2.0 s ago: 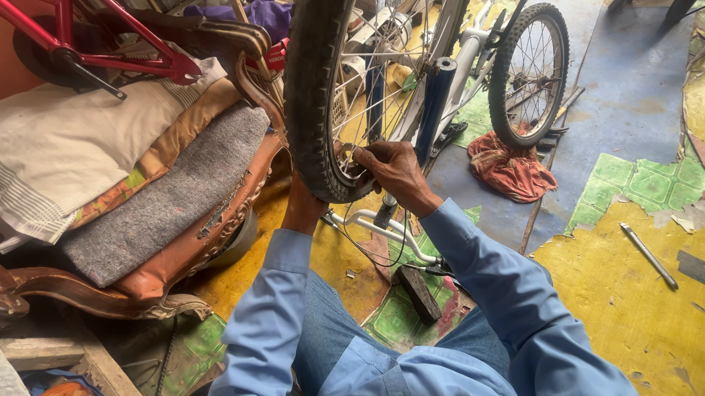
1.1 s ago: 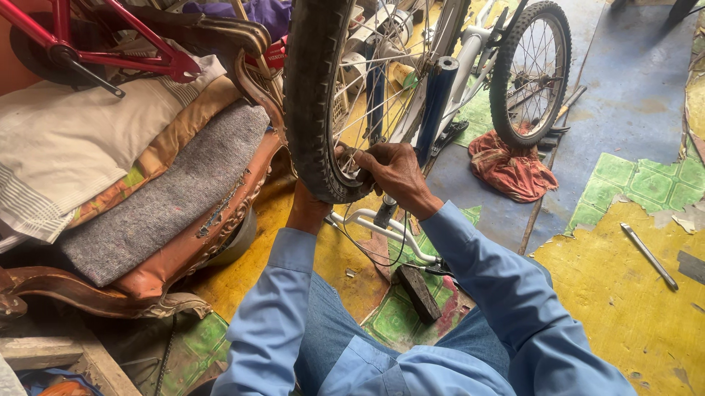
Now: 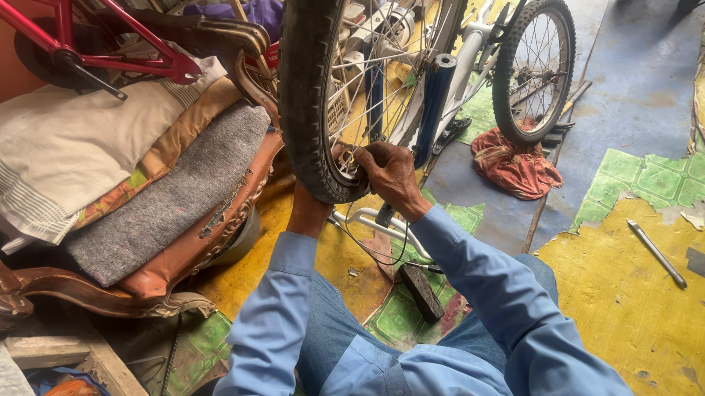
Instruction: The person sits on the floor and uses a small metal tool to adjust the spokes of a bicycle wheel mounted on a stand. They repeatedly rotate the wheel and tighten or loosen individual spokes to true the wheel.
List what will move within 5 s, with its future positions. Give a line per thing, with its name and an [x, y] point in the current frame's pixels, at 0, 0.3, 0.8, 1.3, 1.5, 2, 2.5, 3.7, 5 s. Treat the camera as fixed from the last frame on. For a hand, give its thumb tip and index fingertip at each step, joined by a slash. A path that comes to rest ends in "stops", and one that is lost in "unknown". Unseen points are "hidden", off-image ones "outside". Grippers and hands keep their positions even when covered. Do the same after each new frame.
small metal spoke wrench: [349, 156] [349, 154] [347, 154] [349, 152] [349, 152] [348, 151] [350, 152] [353, 154] [369, 150]
left hand: [336, 159]/[337, 147] [318, 157]/[331, 142] [313, 147]/[330, 139] [316, 147]/[332, 136] [320, 144]/[332, 134] [333, 146]/[333, 140] [330, 147]/[332, 139] [341, 153]/[341, 144] [358, 144]/[365, 143]
right hand: [357, 151]/[357, 158] [359, 151]/[356, 157] [357, 151]/[358, 165] [359, 151]/[359, 169] [358, 152]/[357, 163] [356, 151]/[355, 164] [358, 151]/[356, 162] [358, 160]/[358, 166] [369, 156]/[371, 161]

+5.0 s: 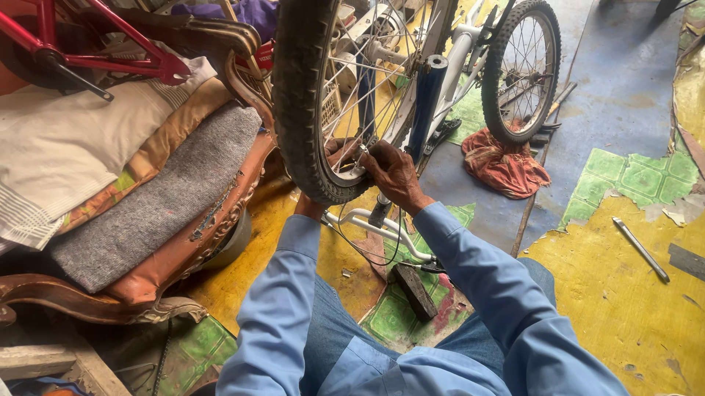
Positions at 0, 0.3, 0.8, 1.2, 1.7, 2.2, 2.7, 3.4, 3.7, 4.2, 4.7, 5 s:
left hand: [351, 145]/[358, 144] [348, 149]/[351, 142] [352, 150]/[354, 148] [349, 147]/[355, 147] [347, 147]/[353, 141] [347, 147]/[354, 142] [348, 149]/[350, 142] [350, 148]/[350, 142] [348, 147]/[350, 145] [351, 148]/[352, 148] [347, 147]/[352, 144] [339, 171]/[343, 152]
right hand: [362, 156]/[365, 161] [366, 150]/[362, 157] [366, 151]/[360, 145] [366, 151]/[364, 153] [367, 148]/[368, 149] [368, 150]/[366, 155] [370, 152]/[366, 159] [369, 152]/[366, 160] [366, 154]/[363, 160] [367, 153]/[366, 158] [365, 152]/[361, 149] [366, 151]/[362, 151]

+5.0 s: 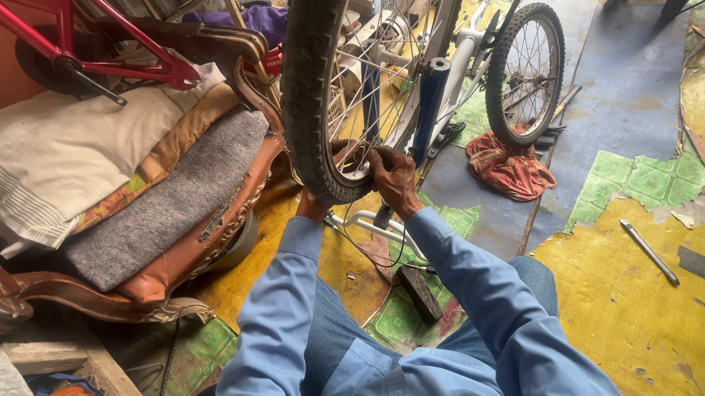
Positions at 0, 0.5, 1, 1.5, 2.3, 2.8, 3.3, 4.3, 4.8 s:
left hand: [342, 171]/[347, 153] [350, 156]/[350, 149] [355, 159]/[355, 153] [349, 151]/[350, 146] [348, 176]/[350, 153] [346, 164]/[354, 149] [334, 158]/[345, 143] [349, 171]/[350, 152] [348, 161]/[349, 152]

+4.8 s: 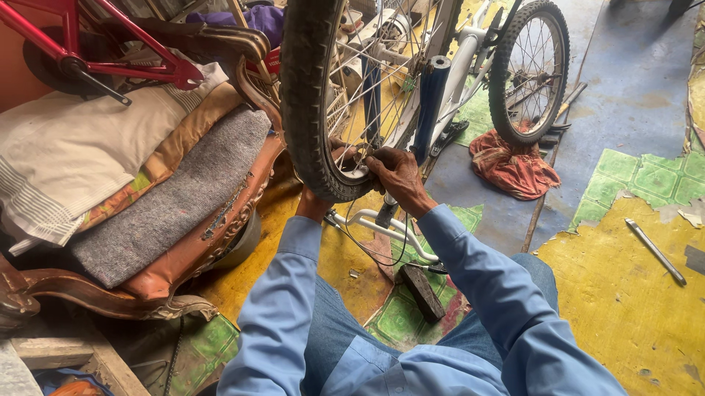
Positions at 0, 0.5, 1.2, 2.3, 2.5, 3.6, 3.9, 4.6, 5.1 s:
left hand: [347, 162]/[349, 153] [354, 149]/[356, 152] [350, 147]/[358, 148] [343, 154]/[350, 144] [346, 154]/[350, 147] [348, 157]/[348, 150] [339, 157]/[346, 148] [324, 161]/[338, 148] [344, 157]/[346, 148]

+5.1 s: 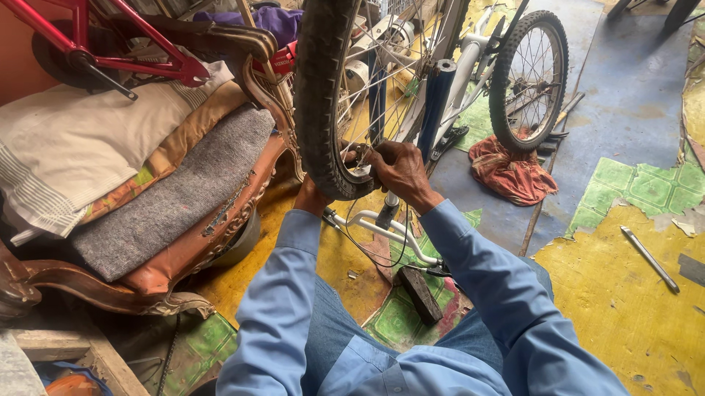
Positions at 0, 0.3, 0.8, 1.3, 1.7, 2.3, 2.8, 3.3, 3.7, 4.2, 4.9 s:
left hand: [349, 156]/[351, 148] [348, 155]/[350, 147] [329, 154]/[346, 145] [351, 152]/[356, 148] [337, 160]/[351, 151] [346, 158]/[347, 153] [348, 161]/[352, 151] [346, 160]/[349, 151] [349, 163]/[350, 154] [357, 165]/[357, 152] [357, 161]/[358, 155]

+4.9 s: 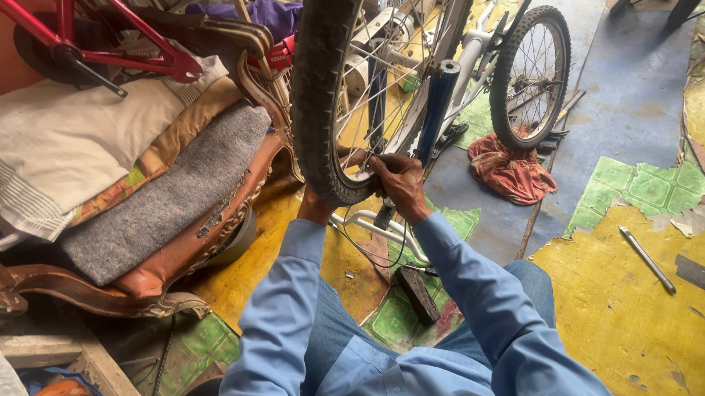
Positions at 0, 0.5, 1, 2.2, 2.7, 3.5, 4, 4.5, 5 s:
left hand: [356, 160]/[357, 153] [354, 156]/[365, 149] [338, 160]/[348, 151] [358, 163]/[359, 149] [364, 169]/[365, 156] [345, 173]/[349, 153] [343, 160]/[355, 146] [337, 170]/[338, 152] [354, 148]/[350, 149]
right hand: [373, 160]/[370, 161] [371, 169]/[375, 160] [413, 126]/[436, 109] [422, 114]/[427, 110] [370, 169]/[373, 148] [375, 158]/[376, 149] [370, 161]/[372, 153] [372, 158]/[372, 147] [369, 154]/[378, 145]

